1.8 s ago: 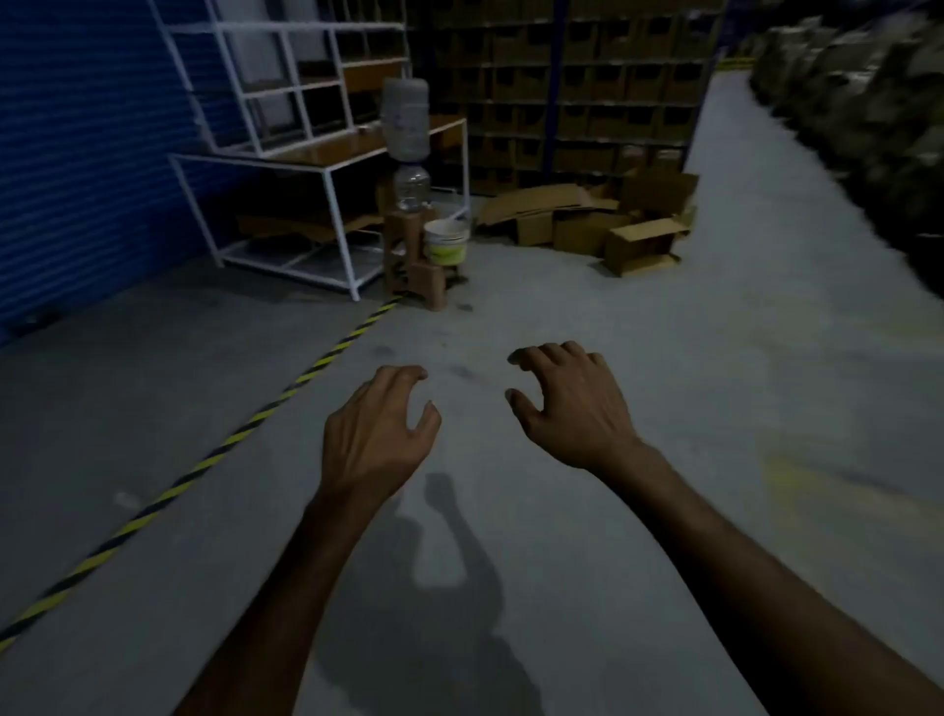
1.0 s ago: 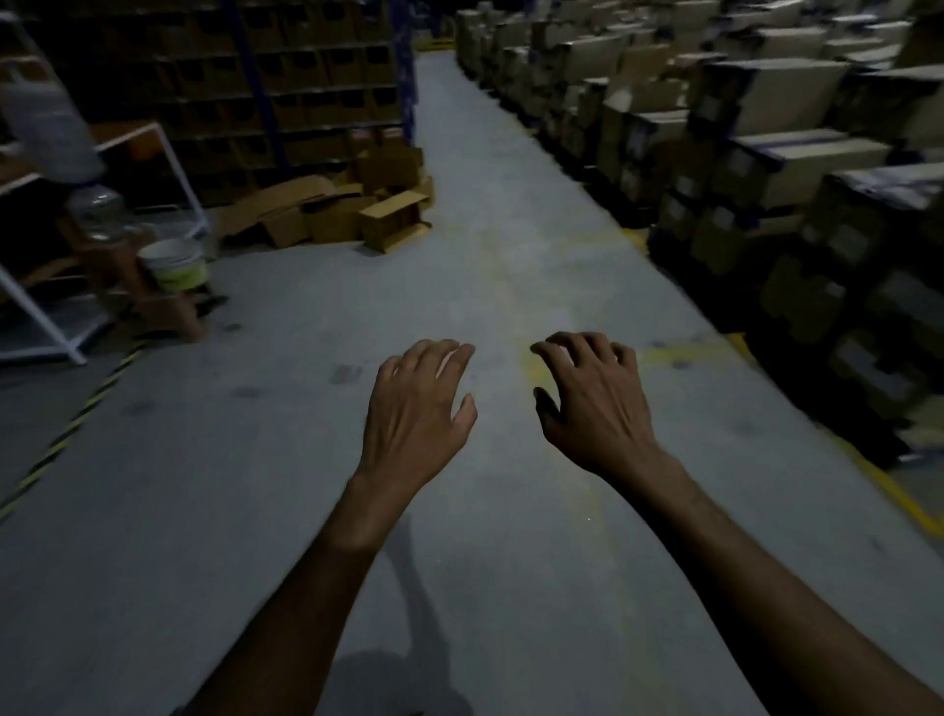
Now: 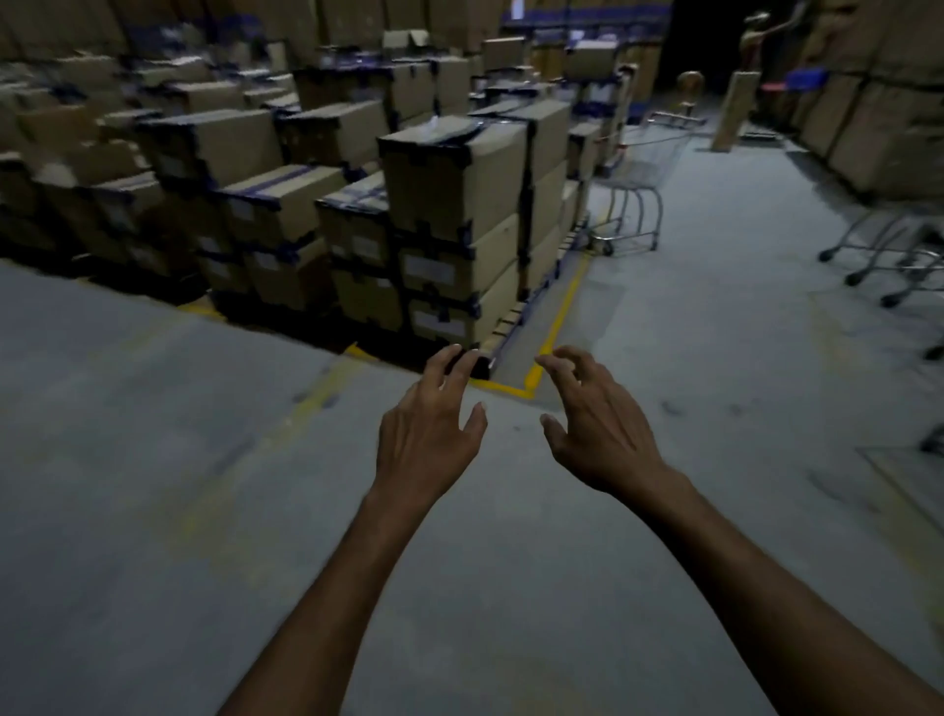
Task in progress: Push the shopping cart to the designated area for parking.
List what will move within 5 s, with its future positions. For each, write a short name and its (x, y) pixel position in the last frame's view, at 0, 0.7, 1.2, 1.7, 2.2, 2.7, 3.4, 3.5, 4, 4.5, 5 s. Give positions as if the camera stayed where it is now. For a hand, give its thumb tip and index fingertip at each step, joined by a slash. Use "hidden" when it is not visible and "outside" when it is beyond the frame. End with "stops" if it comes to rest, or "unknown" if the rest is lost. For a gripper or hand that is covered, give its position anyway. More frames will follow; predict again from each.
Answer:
left hand: (482, 404)/(471, 349) (656, 345)/(665, 300) (785, 302)/(801, 263) (865, 262)/(876, 233) outside outside outside outside outside outside outside
right hand: (542, 417)/(542, 356) (705, 356)/(714, 313) (831, 318)/(845, 290) (904, 285)/(931, 266) outside outside outside outside outside outside outside

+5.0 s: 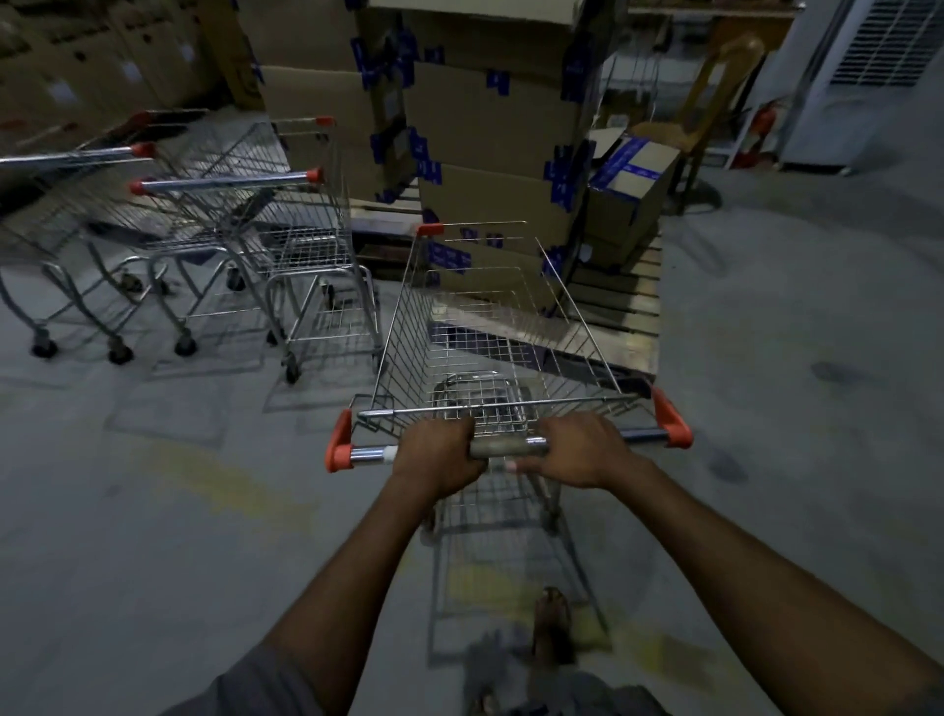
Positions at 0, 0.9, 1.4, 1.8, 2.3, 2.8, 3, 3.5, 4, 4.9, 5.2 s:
wire shopping cart with red corners and taped handle: (487, 354) (523, 424) (571, 480) (626, 526) (706, 590) (843, 697) outside outside outside outside outside
left hand: (481, 453)/(463, 437) (535, 711)/(509, 675) outside outside outside outside outside outside outside unknown
right hand: (507, 463)/(541, 445) outside/(648, 701) outside outside outside outside outside unknown

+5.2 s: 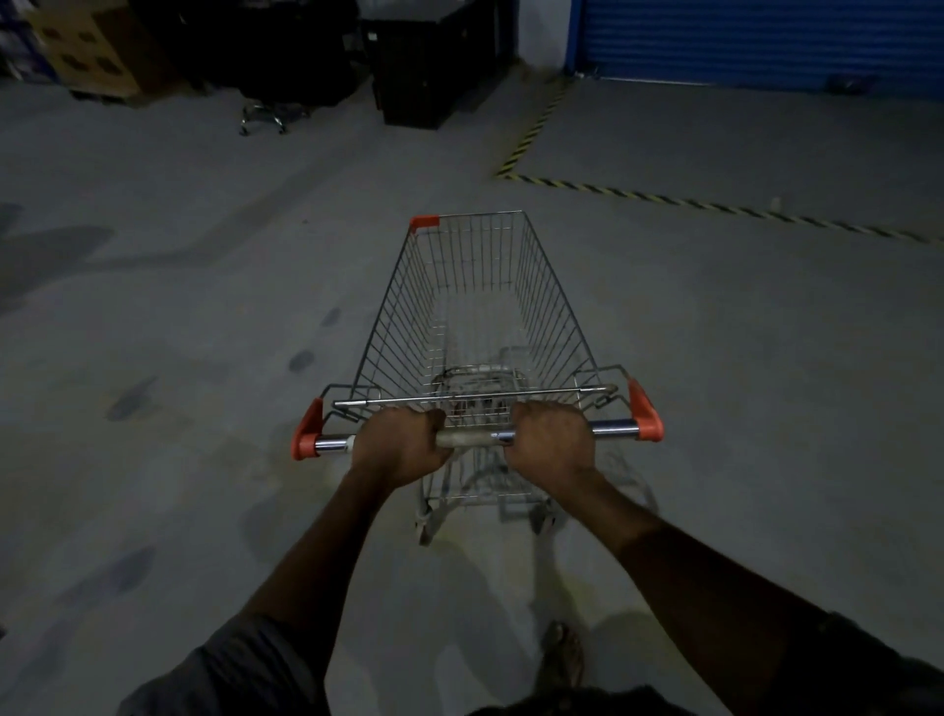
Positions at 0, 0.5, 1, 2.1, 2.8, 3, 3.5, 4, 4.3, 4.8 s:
wire shopping cart with red corners and taped handle: (472, 334) (503, 286) (524, 243) (570, 161) (586, 129) (588, 121) (590, 100) (594, 82) (597, 73) (595, 62)
left hand: (456, 444)/(432, 431) (502, 336)/(489, 331) (522, 253)/(520, 231) (580, 130)/(570, 126) (579, 93)/(574, 81) (578, 86)/(574, 76) (585, 65)/(573, 63) (599, 46)/(590, 46) (598, 35)/(589, 35) (586, 24)/(580, 16)
right hand: (520, 458)/(527, 443) (563, 342)/(569, 329) (569, 252)/(573, 238) (604, 133)/(604, 131) (597, 92)/(603, 75) (599, 82)/(606, 69) (611, 54)/(616, 57) (618, 36)/(624, 39) (616, 32)/(618, 29) (605, 24)/(608, 29)

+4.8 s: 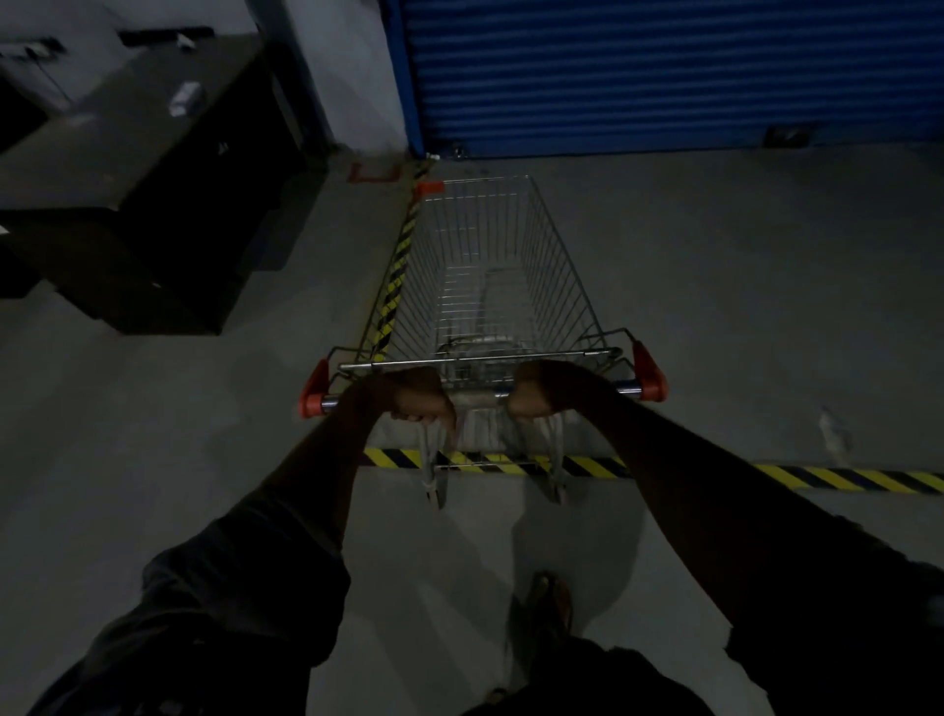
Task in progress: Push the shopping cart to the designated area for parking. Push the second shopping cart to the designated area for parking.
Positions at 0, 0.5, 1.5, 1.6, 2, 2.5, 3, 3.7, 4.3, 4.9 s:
wire shopping cart with red corners and taped handle: (478, 295) (462, 213) (437, 125) (438, 123) (470, 209) (470, 209) (470, 209) (470, 209) (470, 209) hidden
left hand: (458, 437)/(429, 427) (435, 306)/(411, 303) (389, 203)/(386, 180) (385, 203)/(387, 166) (424, 237)/(421, 192) (454, 263)/(451, 224) (445, 287)/(443, 242) (632, 399)/(651, 333) outside unknown
right hand: (517, 412)/(526, 415) (479, 299)/(489, 299) (449, 198)/(456, 181) (459, 205)/(464, 177) (506, 237)/(512, 198) (542, 273)/(546, 242) (523, 303)/(536, 274) (729, 463)/(767, 432) outside unknown

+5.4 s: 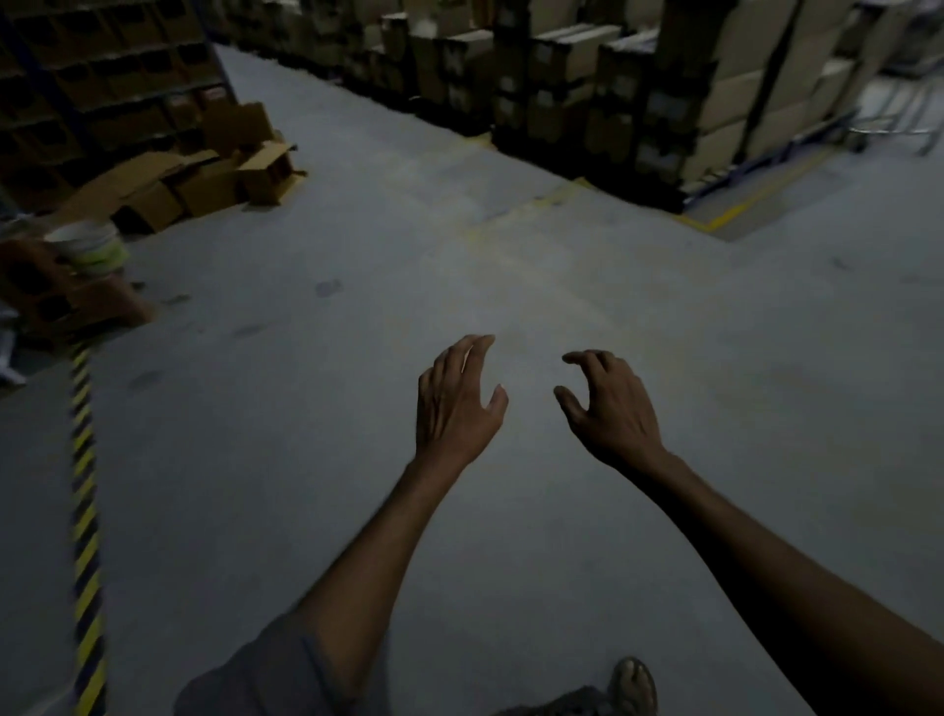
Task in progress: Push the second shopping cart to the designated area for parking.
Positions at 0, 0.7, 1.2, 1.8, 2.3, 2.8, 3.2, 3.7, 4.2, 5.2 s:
left hand: (496, 388)/(484, 338) (754, 300)/(755, 253) (850, 244)/(861, 201) (895, 178)/(903, 152) outside outside outside outside outside outside
right hand: (560, 389)/(570, 359) (817, 322)/(836, 291) (906, 272)/(928, 246) outside outside outside outside outside outside outside

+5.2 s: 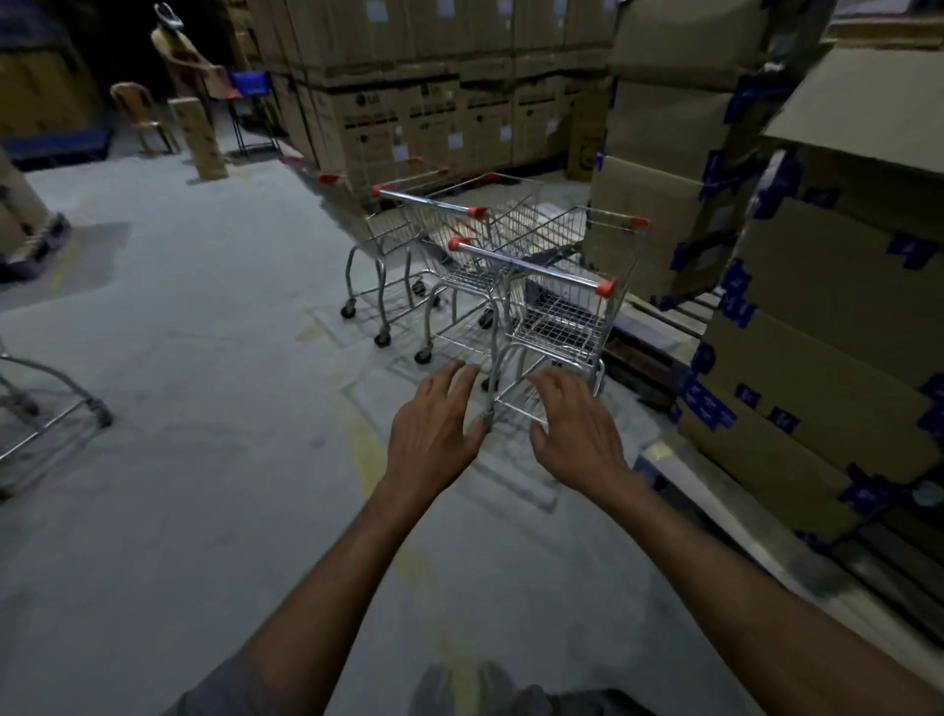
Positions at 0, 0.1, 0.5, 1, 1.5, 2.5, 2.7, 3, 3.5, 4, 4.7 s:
wire shopping cart with red corners and chrome handle: (558, 292) (558, 292) (558, 292) (558, 292) (576, 292) (574, 328) (576, 340) (579, 363) (593, 418) (633, 524) outside
left hand: (481, 420)/(473, 370) (481, 392)/(472, 346) (474, 315)/(475, 280) (485, 268)/(491, 236) (501, 276)/(507, 249) (483, 323)/(489, 319) (479, 341)/(487, 338) (461, 374)/(471, 369) (422, 452)/(467, 416) (355, 524)/(418, 498) outside
right hand: (540, 428)/(533, 380) (535, 401)/(528, 357) (521, 328)/(517, 297) (519, 294)/(523, 260) (531, 297)/(537, 263) (515, 326)/(530, 331) (511, 350)/(525, 350) (494, 388)/(513, 387) (449, 470)/(481, 466) (370, 574)/(439, 538) outside

